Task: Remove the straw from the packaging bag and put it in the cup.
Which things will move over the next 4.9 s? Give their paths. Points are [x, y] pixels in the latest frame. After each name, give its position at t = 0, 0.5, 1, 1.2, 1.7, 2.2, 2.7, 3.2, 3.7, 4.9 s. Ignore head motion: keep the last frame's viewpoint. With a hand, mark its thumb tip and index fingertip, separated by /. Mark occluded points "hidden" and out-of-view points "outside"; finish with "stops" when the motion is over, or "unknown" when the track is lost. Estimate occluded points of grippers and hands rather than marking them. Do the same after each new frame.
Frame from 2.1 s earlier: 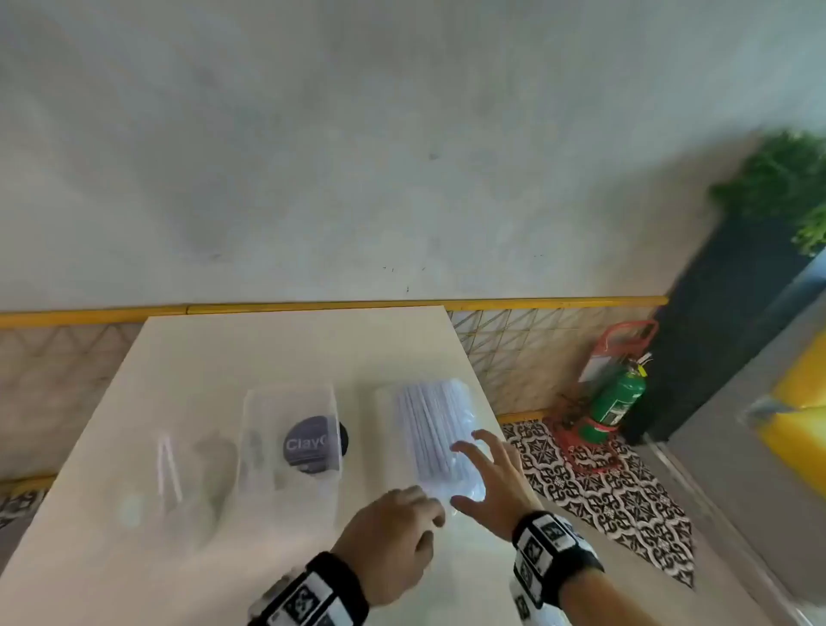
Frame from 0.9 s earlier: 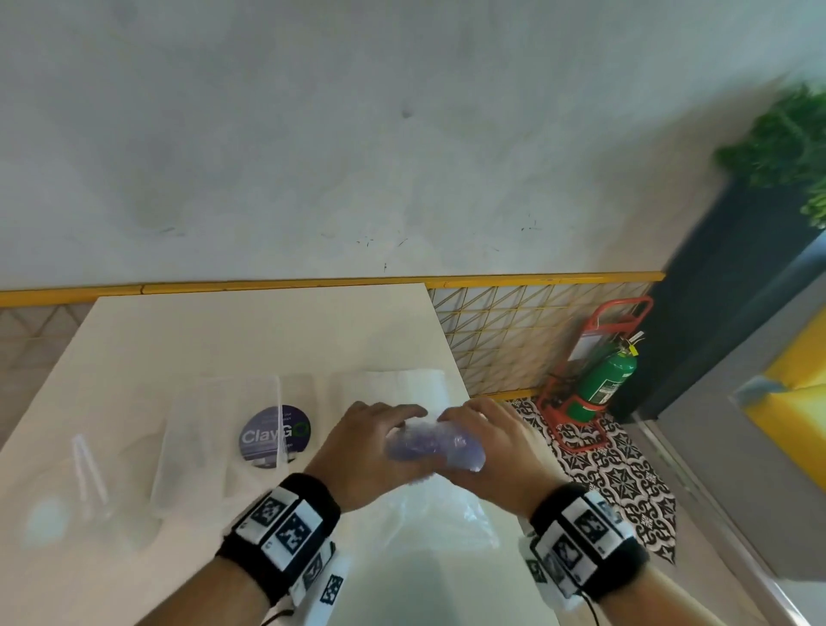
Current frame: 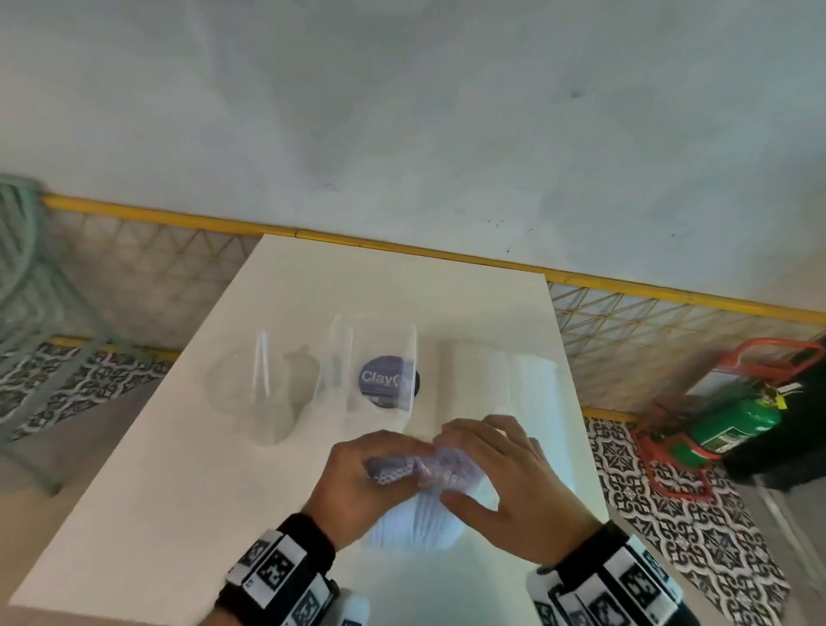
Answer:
plastic bag of white straws: [421, 497] [354, 502] [330, 480] [329, 481] [313, 493] [304, 549] [325, 514] [338, 499] [347, 486] [180, 465]
left hand: [425, 480]/[425, 452] [371, 492]/[372, 459] [347, 493]/[339, 453] [337, 501]/[333, 451] [267, 465]/[285, 495] outside/[321, 481] [319, 542]/[335, 464] [330, 537]/[335, 468] [353, 529]/[343, 480] [192, 503]/[187, 454]
right hand: [443, 502]/[435, 445] [385, 471]/[387, 486] [372, 477]/[367, 463] [382, 437]/[381, 439] [415, 452]/[355, 441] [385, 502]/[346, 484] [330, 565]/[355, 464] [342, 537]/[358, 481] [349, 542]/[362, 476] [210, 436]/[206, 421]

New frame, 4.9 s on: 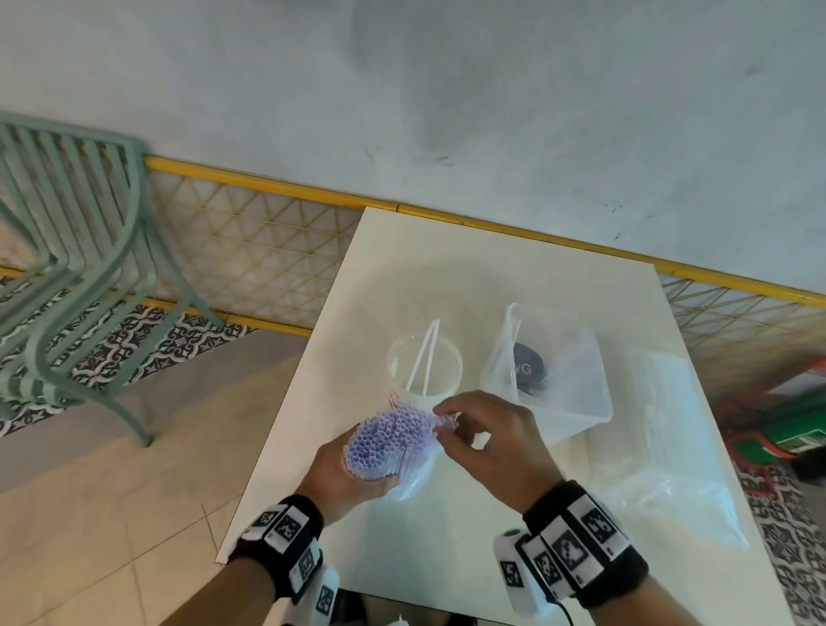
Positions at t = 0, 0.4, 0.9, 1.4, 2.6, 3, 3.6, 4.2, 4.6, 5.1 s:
plastic bag of white straws: [391, 449] [381, 444] [377, 442] [364, 431] stops
bunch of white straws: [445, 422] [421, 405] [415, 398] [418, 340] [399, 349] [415, 359] [373, 357] stops
bunch of white straws: hidden hidden hidden hidden hidden hidden hidden [401, 415] [412, 417] [414, 400]
left hand: [398, 484]/[386, 437] [388, 479]/[379, 433] [388, 475]/[377, 433] [370, 465]/[357, 426] stops
right hand: [443, 428]/[441, 413] [417, 413]/[420, 401] [407, 404]/[414, 402] [438, 319]/[440, 328] [409, 320]/[410, 321] [436, 320]/[431, 312] [368, 434]/[381, 411] [383, 425]/[399, 402] [396, 417]/[396, 413] [395, 396]/[390, 389]

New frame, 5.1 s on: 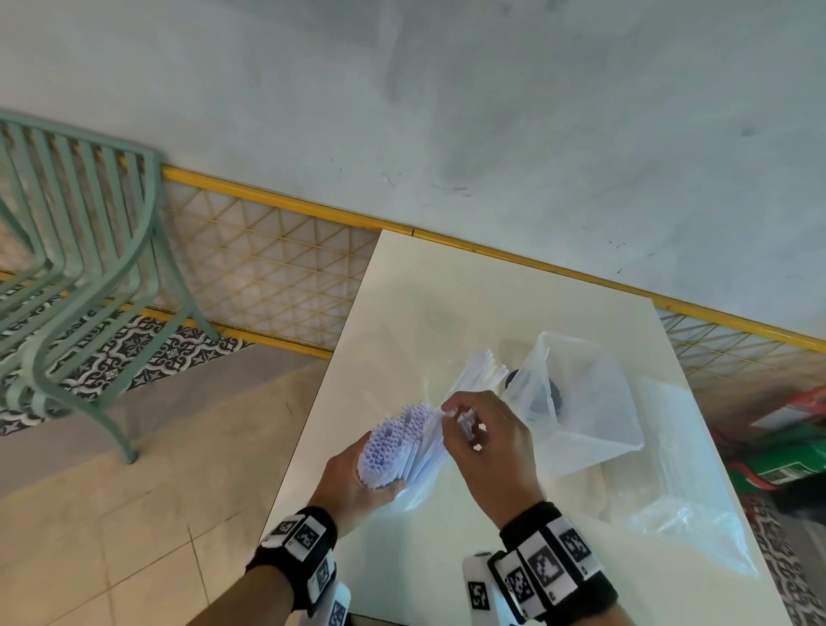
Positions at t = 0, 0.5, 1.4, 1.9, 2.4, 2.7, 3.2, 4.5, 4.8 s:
bunch of white straws: [465, 423] [455, 409] [466, 397] [518, 342] [496, 341] [466, 383] hidden hidden hidden
single white straw: hidden hidden hidden hidden hidden [518, 284] [458, 324] hidden [507, 320]
right hand: [449, 419]/[445, 412] [439, 407]/[440, 404] [454, 390]/[459, 388] [521, 307]/[524, 305] [497, 310]/[500, 306] [474, 350]/[502, 314] [486, 350]/[482, 338] [487, 357]/[490, 347] [484, 368]/[483, 359]

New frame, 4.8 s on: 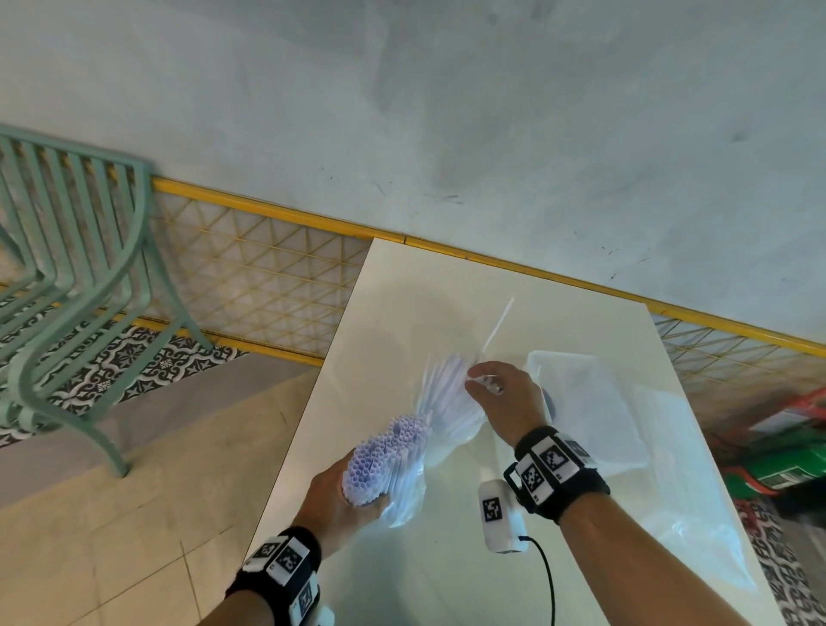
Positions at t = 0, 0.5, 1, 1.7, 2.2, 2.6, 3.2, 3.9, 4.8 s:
plastic bag of white straws: [388, 467] [390, 468] [387, 467] [388, 467] [365, 450] [356, 449] stops
single white straw: [494, 332] [499, 343] [486, 350] [476, 341] [476, 341] [475, 345] hidden hidden hidden
left hand: [391, 502]/[379, 459] [392, 502]/[382, 457] [390, 500]/[380, 458] [391, 500]/[379, 457] [368, 483]/[357, 449] [362, 479]/[350, 447] stops
right hand: [472, 381]/[471, 372] [471, 369]/[472, 367] [448, 380]/[469, 369] [418, 367]/[429, 351] [416, 338]/[417, 331] [455, 382]/[438, 358] [463, 293]/[456, 287] [378, 392]/[375, 348] [439, 328]/[420, 318]

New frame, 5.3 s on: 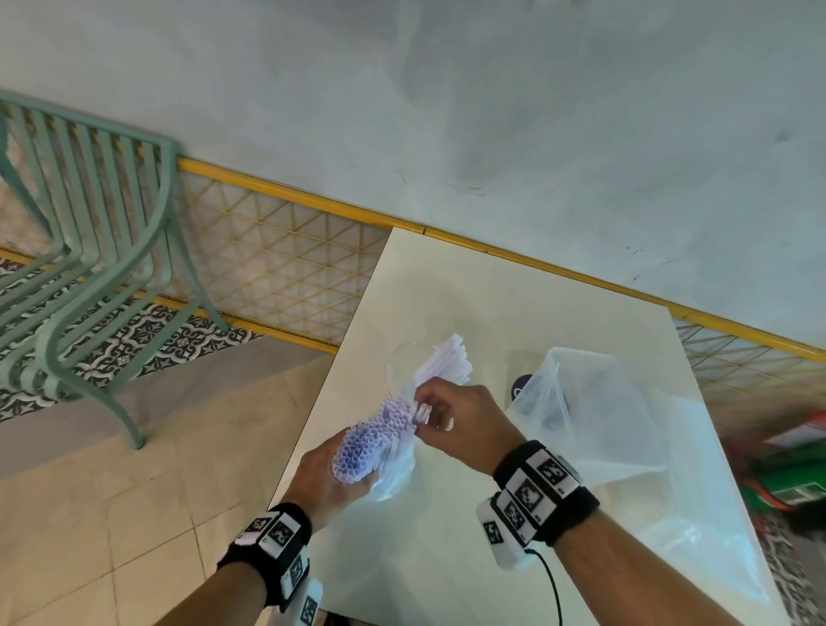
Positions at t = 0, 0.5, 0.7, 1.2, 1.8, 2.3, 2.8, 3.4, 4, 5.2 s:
bunch of white straws: [422, 414] [436, 394] [435, 389] [437, 370] [454, 321] [428, 353] hidden hidden hidden hidden
left hand: [380, 476]/[369, 434] [396, 479]/[388, 444] [398, 476]/[383, 444] [398, 474]/[383, 443] [376, 472]/[369, 443] [378, 470]/[369, 431] stops
right hand: [415, 427]/[416, 405] [428, 406]/[425, 394] [425, 398]/[442, 408] [415, 374]/[440, 384] [464, 285]/[466, 291] [409, 371]/[463, 308] [385, 346]/[405, 316] [409, 339]/[411, 313] [398, 433]/[398, 408] [400, 391]/[393, 383]

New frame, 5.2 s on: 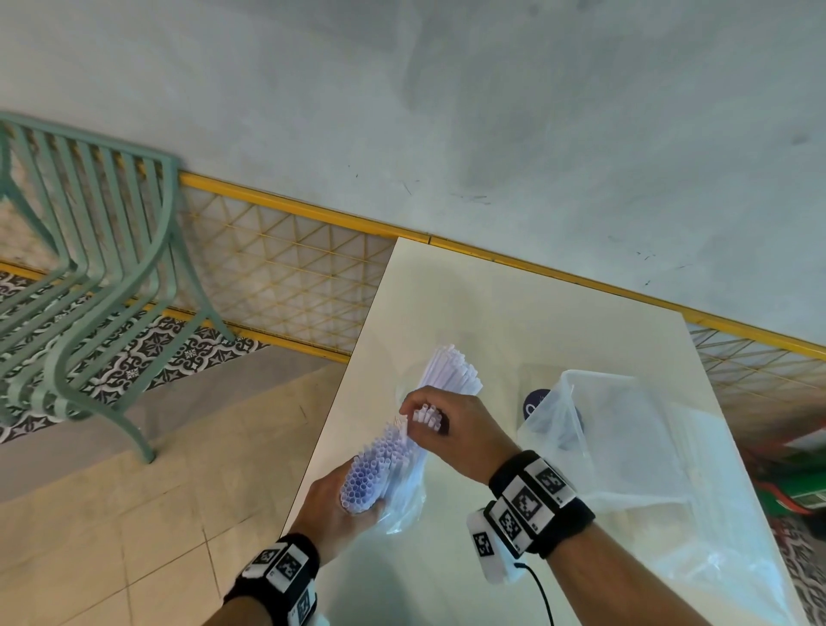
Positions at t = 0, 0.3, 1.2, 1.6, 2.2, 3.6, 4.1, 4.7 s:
bunch of white straws: [427, 418] [429, 409] [422, 425] [436, 395] [444, 363] hidden hidden hidden
left hand: [391, 503]/[382, 466] [389, 501]/[379, 461] [389, 501]/[380, 466] [388, 500]/[378, 466] [386, 500]/[377, 467] [386, 504]/[381, 476] [386, 502]/[378, 484] [385, 500]/[379, 485]
right hand: [412, 425]/[404, 417] [414, 413]/[412, 411] [408, 450]/[405, 423] [432, 381]/[441, 380] [442, 339]/[450, 334] [417, 468]/[412, 438] [399, 467]/[407, 451] [402, 467]/[410, 459]

